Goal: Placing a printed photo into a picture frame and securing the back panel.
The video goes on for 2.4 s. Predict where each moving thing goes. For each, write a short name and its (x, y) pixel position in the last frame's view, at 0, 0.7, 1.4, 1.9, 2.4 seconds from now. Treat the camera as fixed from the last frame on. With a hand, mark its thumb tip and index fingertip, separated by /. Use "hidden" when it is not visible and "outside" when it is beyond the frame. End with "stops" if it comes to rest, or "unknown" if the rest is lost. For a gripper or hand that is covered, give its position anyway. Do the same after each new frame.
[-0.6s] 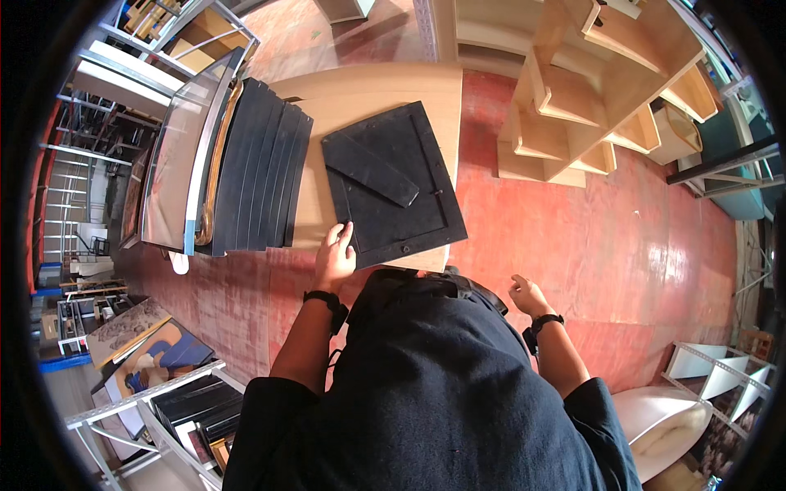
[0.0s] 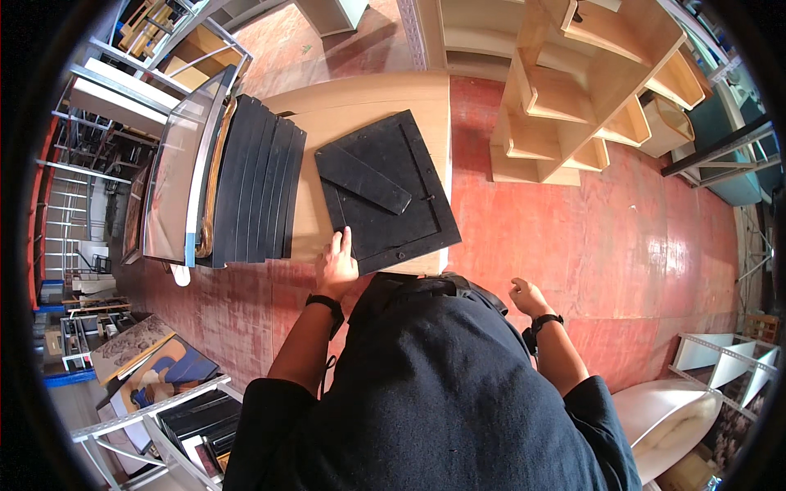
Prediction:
left hand: (348, 258)/(346, 230) (347, 257)/(346, 225) (344, 192)/(328, 181) (325, 174)/(322, 163) (363, 152)/(371, 138)
right hand: (514, 289)/(512, 281) (514, 293)/(513, 286) (514, 292)/(516, 284) (517, 308)/(521, 299) (520, 313)/(525, 305)

